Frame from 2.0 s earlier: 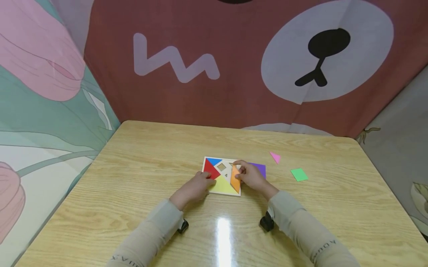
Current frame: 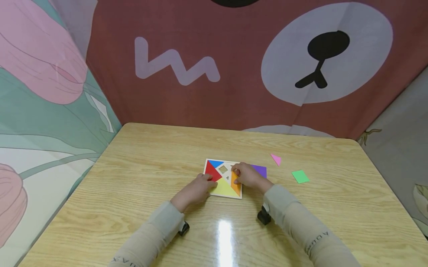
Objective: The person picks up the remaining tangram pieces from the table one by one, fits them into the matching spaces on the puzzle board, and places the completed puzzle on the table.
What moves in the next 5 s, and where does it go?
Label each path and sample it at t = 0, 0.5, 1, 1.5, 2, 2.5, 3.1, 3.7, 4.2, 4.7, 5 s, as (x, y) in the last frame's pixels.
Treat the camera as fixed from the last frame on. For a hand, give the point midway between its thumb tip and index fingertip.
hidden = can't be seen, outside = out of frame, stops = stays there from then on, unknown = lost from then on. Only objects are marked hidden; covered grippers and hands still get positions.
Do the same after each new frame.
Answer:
right hand: (234, 177) (234, 177) (235, 178) (237, 180) (241, 180) (244, 180) (247, 180) (249, 179) (252, 179) (254, 179) (256, 179)

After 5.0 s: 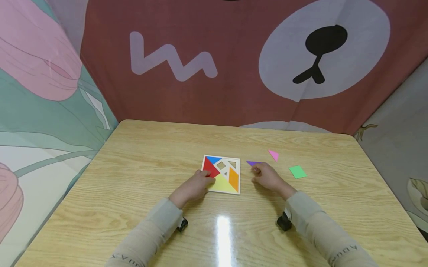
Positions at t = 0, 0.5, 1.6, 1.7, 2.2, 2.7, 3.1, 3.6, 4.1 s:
right hand: (254, 175) (257, 175) (264, 174) (265, 175) (268, 175) (273, 175) (274, 174) (279, 173) (283, 173)

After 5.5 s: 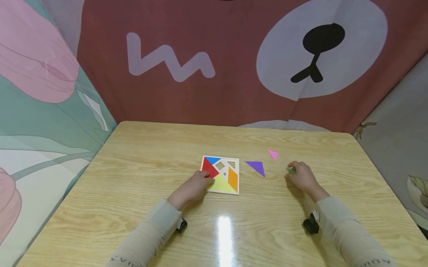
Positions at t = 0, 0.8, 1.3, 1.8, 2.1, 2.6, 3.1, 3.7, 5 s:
green square tangram piece: (292, 170) (294, 170) (296, 169) (296, 168) (295, 168) (294, 169) (296, 171) (295, 174) (277, 171)
right hand: (290, 171) (295, 168) (297, 167) (298, 169) (298, 168) (296, 170) (299, 170) (298, 169) (282, 165)

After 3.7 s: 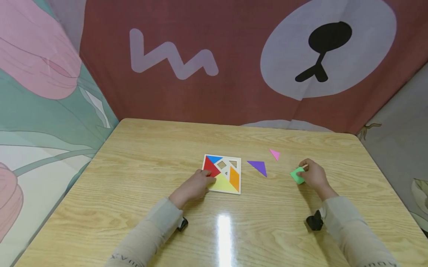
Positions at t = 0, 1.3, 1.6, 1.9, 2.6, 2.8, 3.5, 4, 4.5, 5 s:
green square tangram piece: (298, 175) (279, 172) (274, 172) (272, 172) (264, 171) (263, 171) (259, 171) (256, 169) (251, 171) (248, 171)
right hand: (300, 170) (284, 165) (278, 166) (276, 166) (269, 166) (268, 166) (264, 165) (260, 165) (255, 166) (252, 166)

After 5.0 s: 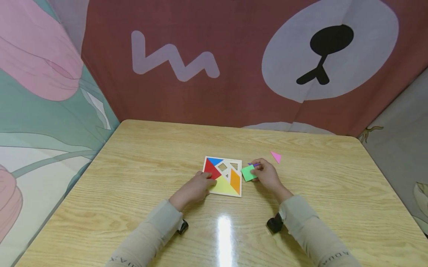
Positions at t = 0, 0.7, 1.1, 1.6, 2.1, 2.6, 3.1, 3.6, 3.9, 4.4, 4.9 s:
green square tangram piece: (249, 173) (247, 172) (245, 170) (242, 169) (239, 168) (236, 167) (232, 165) (228, 166) (226, 166) (223, 166) (223, 166)
right hand: (253, 168) (251, 168) (250, 165) (247, 163) (244, 163) (241, 162) (236, 159) (232, 160) (230, 161) (226, 161) (226, 162)

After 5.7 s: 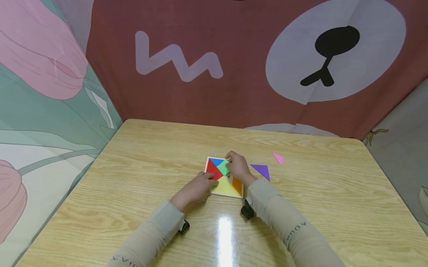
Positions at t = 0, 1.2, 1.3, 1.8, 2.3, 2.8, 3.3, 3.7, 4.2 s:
right hand: (228, 162) (225, 164) (225, 164) (225, 165) (224, 166) (226, 164) (235, 161) (242, 161) (249, 160)

